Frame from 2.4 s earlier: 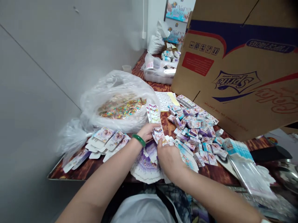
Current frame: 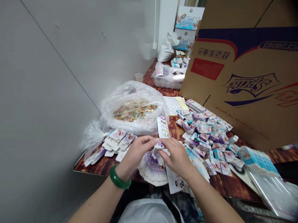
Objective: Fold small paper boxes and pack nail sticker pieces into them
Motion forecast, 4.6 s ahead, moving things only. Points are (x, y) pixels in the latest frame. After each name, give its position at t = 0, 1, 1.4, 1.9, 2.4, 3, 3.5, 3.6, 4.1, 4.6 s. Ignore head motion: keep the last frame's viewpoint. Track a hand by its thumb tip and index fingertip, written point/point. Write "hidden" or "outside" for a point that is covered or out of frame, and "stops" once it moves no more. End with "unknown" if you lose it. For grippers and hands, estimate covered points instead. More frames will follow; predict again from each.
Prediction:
nail sticker strip: (159, 146) (159, 141) (161, 143) (165, 142) (170, 137) (159, 144) (167, 143) (168, 143) (171, 140) (175, 137)
small purple paper box: hidden hidden hidden hidden hidden hidden (134, 144) (136, 142) (154, 145) (154, 146)
small clear packet of colorful pieces: hidden hidden hidden (133, 117) (146, 122) (152, 139) hidden hidden hidden hidden
left hand: (158, 140)/(157, 146) (156, 139)/(157, 139) (140, 118)/(140, 117) (134, 113)/(133, 113) (146, 121)/(145, 120) (150, 138)/(152, 138) (133, 137)/(136, 129) (133, 137)/(136, 134) (151, 149)/(154, 143) (153, 145)/(154, 140)
right hand: (158, 151)/(156, 142) (156, 140)/(157, 140) (160, 142)/(162, 144) (164, 140)/(165, 143) (166, 136)/(165, 137) (157, 144)/(158, 144) (163, 143)/(164, 143) (166, 142)/(166, 142) (171, 139)/(170, 139) (174, 139)/(173, 138)

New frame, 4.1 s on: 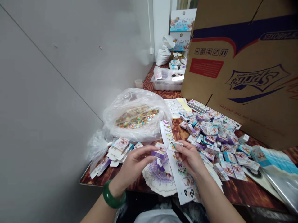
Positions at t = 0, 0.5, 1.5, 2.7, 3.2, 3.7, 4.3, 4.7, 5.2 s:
nail sticker strip: (176, 146) (180, 143) (167, 153) hidden hidden hidden hidden hidden hidden
nail sticker strip: hidden hidden hidden hidden hidden hidden (172, 148) (170, 154) (168, 159)
small purple paper box: (158, 152) (159, 153) (163, 158) (163, 159) (165, 159) (198, 140) hidden hidden hidden
left hand: (156, 157)/(158, 151) (158, 153)/(158, 147) (161, 154)/(164, 151) (164, 150)/(165, 151) (167, 154)/(167, 149) (164, 148)/(165, 148) (162, 149)/(162, 150) (172, 154)/(172, 150) (169, 150)/(171, 150)
right hand: (175, 145)/(175, 145) (178, 146)/(178, 144) (169, 154)/(170, 153) (167, 154)/(165, 155) (169, 151)/(168, 155) (201, 138)/(201, 134) (166, 147)/(173, 139) (165, 144)/(172, 134) (169, 151)/(169, 138)

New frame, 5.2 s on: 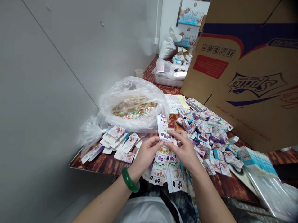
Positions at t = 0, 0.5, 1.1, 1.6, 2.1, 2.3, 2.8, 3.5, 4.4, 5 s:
nail sticker strip: (163, 151) (166, 142) (166, 142) (164, 143) (165, 145) (167, 144) (160, 146) (165, 152) (172, 142) (167, 145)
small purple paper box: (130, 142) (130, 142) (130, 142) (130, 142) (130, 142) (130, 142) (132, 142) (134, 141) (155, 144) (158, 148)
small clear packet of colorful pieces: hidden hidden hidden hidden hidden (128, 109) (158, 146) (163, 153) (169, 142) hidden
left hand: (166, 142)/(167, 142) (163, 146)/(162, 148) (161, 148)/(159, 150) (159, 136)/(156, 143) (133, 105)/(132, 105) (132, 105)/(131, 106) (156, 148)/(164, 144) (138, 140)/(139, 134) (155, 145)/(155, 132) (160, 146)/(161, 139)
right hand: (165, 143)/(166, 131) (180, 134)/(182, 130) (167, 140)/(165, 148) (164, 142)/(165, 145) (163, 143)/(165, 146) (166, 141)/(166, 144) (160, 150)/(157, 150) (164, 149)/(167, 153) (173, 140)/(172, 141) (167, 148)/(166, 151)

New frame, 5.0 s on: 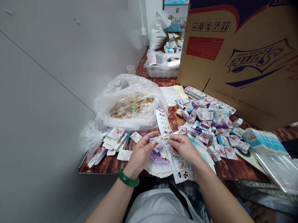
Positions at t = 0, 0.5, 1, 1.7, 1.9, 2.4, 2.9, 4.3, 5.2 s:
nail sticker strip: hidden hidden hidden hidden hidden hidden hidden (170, 148) (161, 138)
small purple paper box: (157, 143) (157, 146) (160, 146) (157, 144) (159, 144) (159, 145) (213, 121) hidden hidden
left hand: (158, 141)/(159, 133) (155, 139)/(157, 135) (162, 144)/(163, 142) (157, 136)/(159, 137) (161, 143)/(162, 137) (161, 142)/(162, 137) (150, 132)/(151, 133) (165, 134)/(166, 138) (160, 141)/(159, 137)
right hand: (166, 142)/(166, 145) (164, 142)/(165, 139) (166, 143)/(166, 148) (161, 141)/(159, 140) (161, 139)/(162, 138) (164, 144)/(159, 141) (204, 119)/(206, 115) (171, 137)/(169, 130) (167, 136)/(165, 138)

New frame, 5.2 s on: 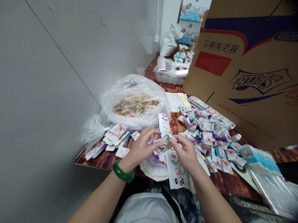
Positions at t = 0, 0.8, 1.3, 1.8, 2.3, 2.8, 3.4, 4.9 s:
nail sticker strip: (165, 141) (168, 142) (167, 143) (170, 138) (165, 129) (170, 131) (175, 133) (162, 142)
small blue paper box: (135, 136) (135, 136) (135, 136) (135, 136) hidden hidden (141, 136) (159, 144)
small clear packet of colorful pieces: hidden hidden hidden (136, 109) (159, 133) (153, 132) hidden hidden
left hand: (163, 144)/(163, 140) (147, 138)/(151, 138) (142, 112)/(140, 111) (139, 110)/(139, 110) (159, 129)/(157, 128) (155, 125)/(153, 125) (141, 138)/(145, 134) (159, 135)/(159, 140)
right hand: (171, 140)/(168, 142) (166, 142)/(168, 143) (165, 140)/(166, 142) (168, 136)/(168, 137) (164, 130)/(163, 130) (167, 130)/(168, 133) (173, 133)/(173, 134) (162, 144)/(161, 146)

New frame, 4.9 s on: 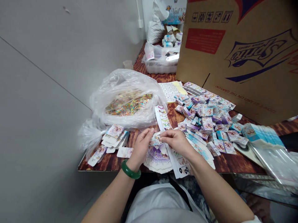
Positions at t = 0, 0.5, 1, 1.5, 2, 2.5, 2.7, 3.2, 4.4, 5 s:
left hand: (155, 130)/(157, 134) (155, 131)/(157, 134) (157, 132)/(159, 133) (160, 137)/(161, 134) (157, 130)/(160, 132) (157, 136)/(158, 132) (158, 139)/(160, 132) (159, 139)/(162, 133) (157, 135)/(158, 133) (162, 131)/(163, 133)
right hand: (160, 138)/(160, 140) (163, 137)/(162, 141) (163, 135)/(164, 138) (164, 135)/(162, 137) (163, 131)/(161, 131) (160, 137)/(154, 133) (158, 136)/(157, 135) (161, 137)/(159, 138) (166, 134)/(173, 132) (167, 133)/(176, 125)

